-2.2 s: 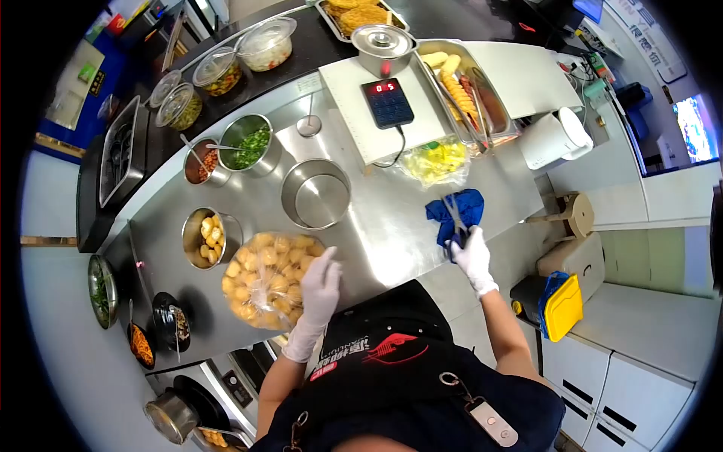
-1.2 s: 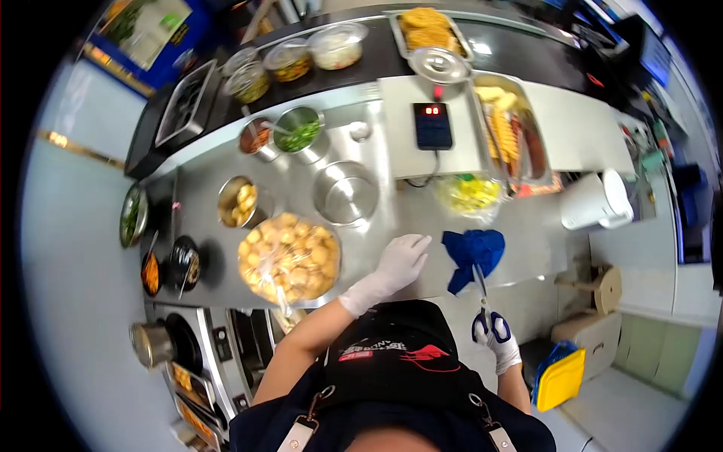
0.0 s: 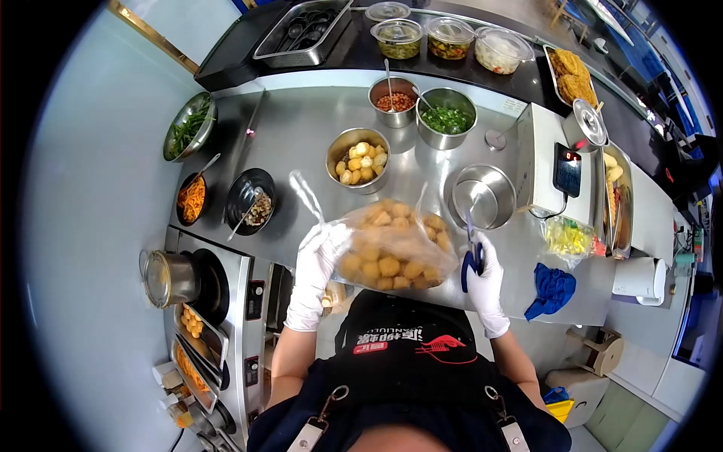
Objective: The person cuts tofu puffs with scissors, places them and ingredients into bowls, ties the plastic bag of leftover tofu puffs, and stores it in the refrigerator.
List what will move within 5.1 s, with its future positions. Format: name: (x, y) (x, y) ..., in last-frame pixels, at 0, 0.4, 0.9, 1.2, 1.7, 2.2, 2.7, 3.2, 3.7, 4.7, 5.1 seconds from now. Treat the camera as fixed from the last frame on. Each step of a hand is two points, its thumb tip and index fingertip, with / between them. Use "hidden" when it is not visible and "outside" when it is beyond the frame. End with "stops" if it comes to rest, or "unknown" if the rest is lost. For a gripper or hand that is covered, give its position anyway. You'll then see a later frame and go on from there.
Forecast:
blue-handled scissors: (471, 243) (363, 234) (361, 227) (414, 254) (483, 276) (497, 261) (518, 239) (504, 202) (516, 245) (469, 231) (480, 233)
clear plastic bag of tofu puffs: (393, 246) (393, 243) (394, 247) (396, 247) (407, 253) (410, 248) stops
golden tofu puff: hidden hidden hidden hidden hidden hidden hidden hidden (460, 172) (475, 192) hidden
left hand: (324, 230)/(330, 226) (318, 234)/(327, 227) (315, 239)/(320, 227) (331, 232)/(346, 211) (367, 230)/(379, 217) (426, 252)/(440, 251) (416, 229)/(427, 225) (413, 236)/(419, 225) (455, 173)/(455, 170) (471, 197)/(466, 197) (452, 180)/(449, 175)
right hand: (470, 260)/(478, 236) (364, 254)/(365, 228) (356, 246)/(357, 214) (418, 267)/(424, 246) (470, 282)/(480, 269) (488, 259)/(489, 257) (511, 233)/(512, 236) (499, 213)/(513, 204) (504, 247)/(524, 231) (461, 237)/(462, 234) (472, 237)/(472, 234)

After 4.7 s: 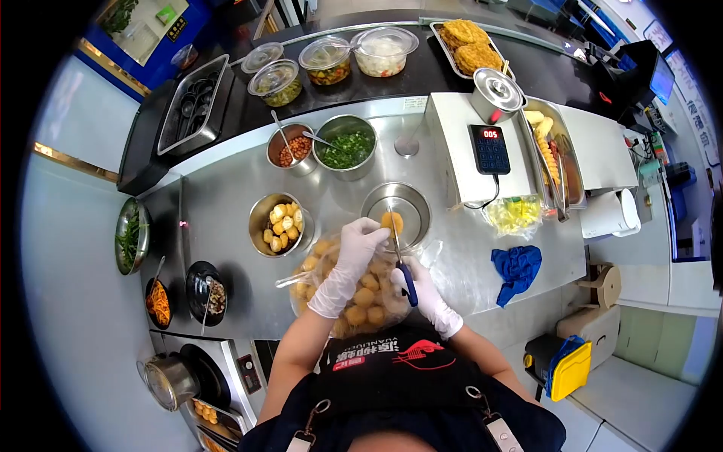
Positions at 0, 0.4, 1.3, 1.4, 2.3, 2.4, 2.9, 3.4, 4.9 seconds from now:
blue-handled scissors: (400, 261) (412, 258) (398, 273) (398, 272) (409, 253) (395, 261) (315, 382) (302, 447) (304, 450)
left hand: (387, 230)/(384, 231) (363, 221)/(359, 217) (372, 215)/(370, 216) (381, 221)/(379, 222) (312, 256)/(312, 245) (297, 290)/(295, 280) outside unknown
right hand: (392, 272)/(395, 265) (405, 266)/(406, 259) (392, 288)/(403, 278) (391, 285)/(403, 276) (402, 265)/(407, 262) (390, 273)/(396, 263) (323, 385)/(324, 380) (303, 447)/(310, 447) outside/(308, 448)

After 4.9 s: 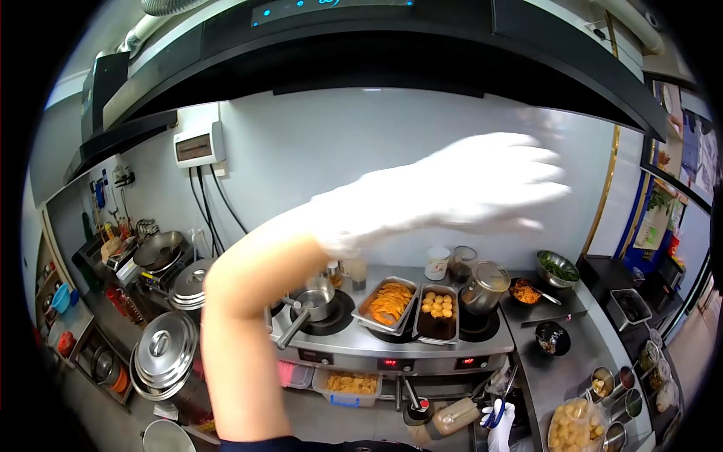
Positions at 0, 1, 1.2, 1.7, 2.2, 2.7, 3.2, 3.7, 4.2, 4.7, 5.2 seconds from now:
blue-handled scissors: (503, 401) (505, 430) (505, 440) outside outside (597, 449) (609, 443) (609, 444) (607, 443) (601, 446) (608, 443)
golden tofu puff: hidden hidden hidden hidden hidden (617, 416) (623, 431) (620, 427) hidden hidden hidden
left hand: (532, 225)/(563, 187) (649, 276)/(659, 235) (631, 366)/(640, 336) (566, 413)/(570, 410) (598, 426)/(594, 424) (619, 413)/(619, 411) (624, 426)/(623, 426) (622, 424)/(620, 424) (587, 431)/(589, 428) (623, 422)/(621, 422) (617, 429)/(613, 431)
right hand: (499, 401)/(499, 405) (510, 420)/(502, 426) (516, 433)/(510, 436) outside outside (594, 447)/outside (608, 441)/(605, 448) (609, 442)/(605, 448) (607, 440)/(603, 447) (600, 443)/(597, 450) (608, 440)/(603, 447)

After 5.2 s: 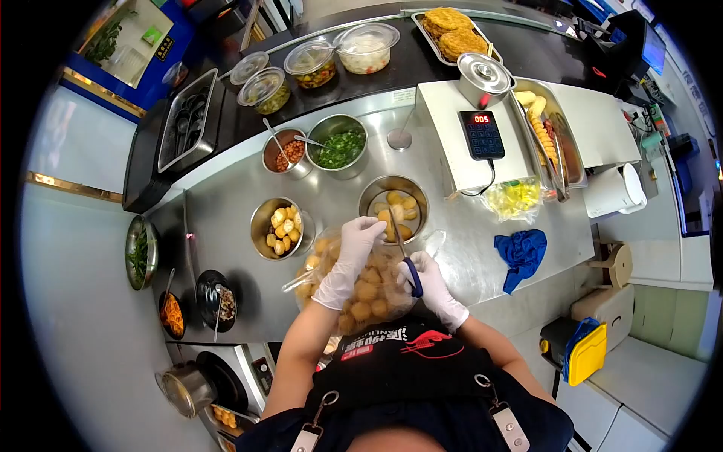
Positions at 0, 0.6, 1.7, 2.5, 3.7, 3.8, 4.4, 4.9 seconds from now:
blue-handled scissors: (404, 257) (410, 257) (400, 261) (412, 254) (408, 273) (410, 273) (406, 267) (404, 265)
left hand: (383, 221)/(382, 222) (371, 270)/(368, 268) (383, 231)/(381, 227) (369, 222)/(365, 212) (372, 225)/(370, 223) (371, 225)/(371, 220) (381, 230)/(376, 226) (384, 229)/(382, 226)
right hand: (400, 263)/(408, 263) (408, 265)/(413, 265) (400, 265)/(398, 268) (407, 258)/(412, 263) (402, 287)/(411, 274) (406, 289)/(414, 275) (402, 277)/(409, 271) (400, 272)/(408, 270)

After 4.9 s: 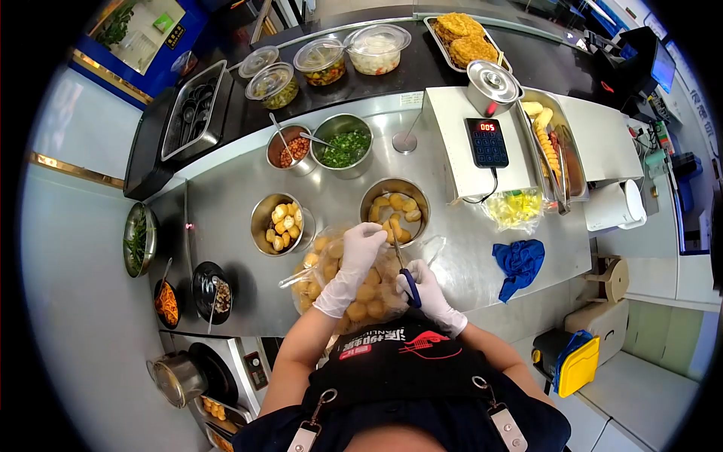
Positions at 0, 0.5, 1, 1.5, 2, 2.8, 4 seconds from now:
blue-handled scissors: (402, 268) (408, 262) (407, 278) (405, 282) (401, 274) (403, 270) (400, 281)
left hand: (384, 232)/(383, 228) (346, 271)/(346, 268) (354, 259)/(348, 254) (386, 238)/(383, 233) (386, 234)/(385, 232) (325, 254)/(324, 239) (361, 229)/(361, 220)
right hand: (398, 275)/(405, 273) (401, 273)/(410, 266) (403, 290)/(410, 282) (398, 291)/(407, 283) (399, 281)/(403, 280) (401, 278)/(406, 276) (396, 294)/(404, 283)

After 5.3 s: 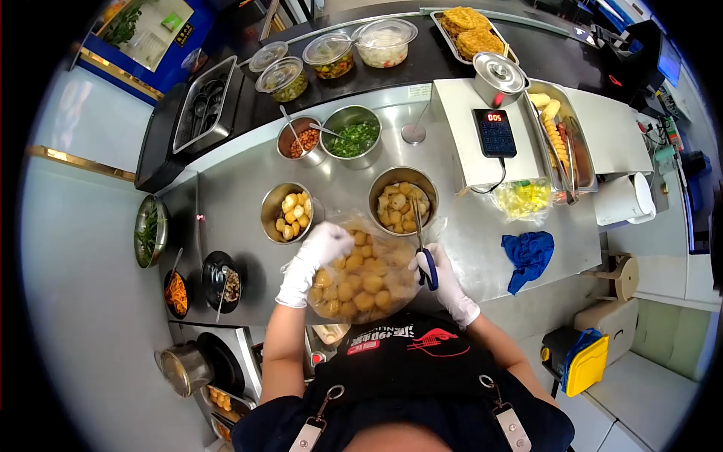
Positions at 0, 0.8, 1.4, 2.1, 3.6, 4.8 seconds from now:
blue-handled scissors: (421, 246) (415, 257) (416, 259) (413, 253) (409, 267) (414, 254)
golden tofu puff: hidden hidden (387, 197) (402, 213) hidden hidden
golden tofu puff: hidden hidden hidden hidden (373, 206) (396, 212)
left hand: (351, 238)/(351, 242) (360, 261)/(358, 251) (382, 196)/(379, 189) (394, 214)/(392, 211) (367, 211)/(368, 211) (391, 213)/(390, 207)
right hand: (418, 254)/(421, 255) (413, 267)/(416, 262) (411, 274)/(419, 262) (406, 263)/(416, 257) (403, 279)/(412, 270) (409, 263)/(416, 257)

